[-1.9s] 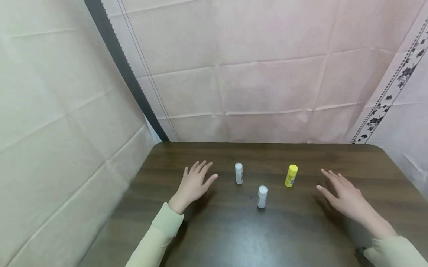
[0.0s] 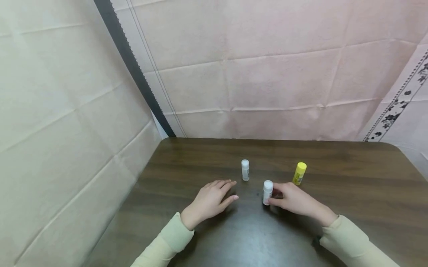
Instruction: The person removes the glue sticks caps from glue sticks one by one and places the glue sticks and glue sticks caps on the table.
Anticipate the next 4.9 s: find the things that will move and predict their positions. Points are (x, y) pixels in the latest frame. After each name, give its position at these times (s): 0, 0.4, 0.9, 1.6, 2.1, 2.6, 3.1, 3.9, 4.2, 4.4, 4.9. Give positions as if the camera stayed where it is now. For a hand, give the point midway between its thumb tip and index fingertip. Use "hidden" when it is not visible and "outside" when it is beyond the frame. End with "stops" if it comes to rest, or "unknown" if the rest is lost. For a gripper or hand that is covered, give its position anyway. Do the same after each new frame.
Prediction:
white glue stick: (267, 194) (270, 177) (271, 177) (272, 181) (274, 187) (272, 191) (268, 195) (265, 197) (264, 198) (263, 199) (268, 198)
clear glue stick cap: (268, 185) (269, 166) (267, 165) (267, 168) hidden hidden hidden hidden hidden hidden hidden
left hand: (235, 190) (236, 191) (237, 182) (250, 159) (269, 178) (263, 179) (254, 186) (255, 187) (251, 190) (251, 195) (257, 188)
right hand: (264, 198) (266, 185) (268, 186) (268, 189) (268, 191) (267, 197) (267, 202) (263, 204) (261, 205) (261, 206) (264, 202)

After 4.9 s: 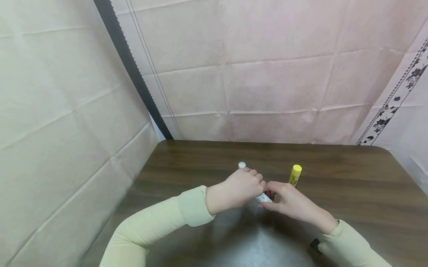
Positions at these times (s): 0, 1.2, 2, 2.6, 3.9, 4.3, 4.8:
white glue stick: (264, 199) (272, 197) (275, 194) (276, 195) (273, 196) stops
clear glue stick cap: hidden (219, 160) (183, 161) (180, 177) (187, 194) (191, 194) (197, 194)
left hand: (253, 189) (222, 164) (183, 162) (179, 178) (186, 194) (190, 195) (197, 194)
right hand: (261, 203) (270, 203) (273, 201) (273, 202) (269, 203) stops

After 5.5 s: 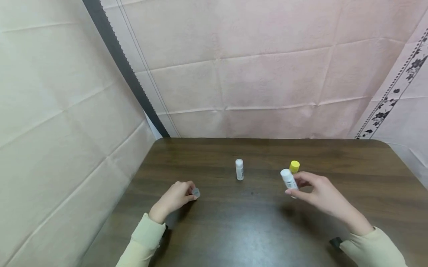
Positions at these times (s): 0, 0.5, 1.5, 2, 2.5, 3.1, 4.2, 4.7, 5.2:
white glue stick: (290, 182) (317, 178) (327, 202) (326, 203) (325, 203) (329, 203) stops
left hand: (195, 195) (194, 195) (194, 196) (194, 196) (194, 196) (195, 193) (204, 189) (206, 190) (209, 190)
right hand: (286, 188) (313, 184) (324, 206) (323, 207) (322, 204) (325, 194) (278, 178) (267, 177) (258, 173)

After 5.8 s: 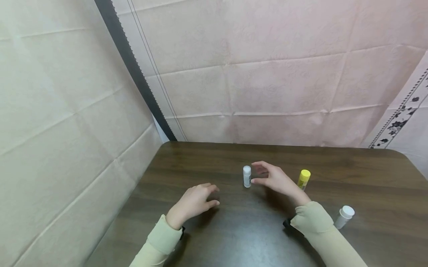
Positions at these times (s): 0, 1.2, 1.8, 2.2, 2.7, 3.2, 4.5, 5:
white glue stick: (247, 177) (249, 176) (257, 167) (259, 176) (267, 191) (264, 197) (265, 204) (263, 209)
clear glue stick cap: (247, 169) (249, 167) (258, 158) (253, 166) (255, 182) (252, 188) hidden hidden
left hand: (217, 197) (220, 199) (221, 199) (220, 200) (221, 197) (235, 177) (251, 195) (247, 202)
right hand: (250, 173) (246, 179) (253, 171) (256, 182) (262, 197) (260, 203) (259, 210) (257, 216)

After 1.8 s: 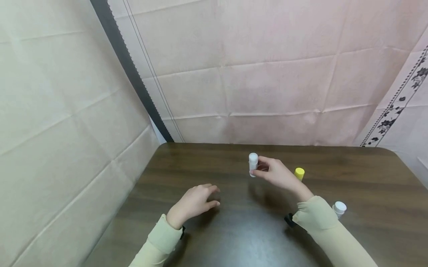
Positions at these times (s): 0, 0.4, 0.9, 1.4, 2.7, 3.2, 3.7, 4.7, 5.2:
white glue stick: (253, 165) (255, 175) (262, 188) (260, 194) (261, 202) (259, 206) stops
clear glue stick cap: (253, 157) (249, 165) (251, 180) (247, 186) hidden hidden hidden hidden hidden
left hand: (218, 198) (217, 199) (218, 196) (231, 175) (247, 192) (243, 199) (240, 207) (245, 200) (239, 194)
right hand: (249, 169) (251, 181) (258, 194) (256, 200) (255, 207) (253, 212) (254, 213) (256, 211) (257, 212)

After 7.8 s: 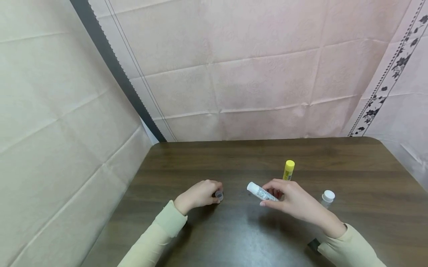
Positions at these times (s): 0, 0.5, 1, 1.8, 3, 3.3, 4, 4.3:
white glue stick: (261, 193) (262, 189) (254, 181) (215, 193) (204, 208) stops
left hand: (219, 198) (218, 198) (203, 197) (196, 203) (192, 208) (191, 213) (195, 217) (195, 218)
right hand: (259, 200) (259, 195) (251, 188) (212, 198) (203, 215) (200, 214) (206, 193) (234, 164)

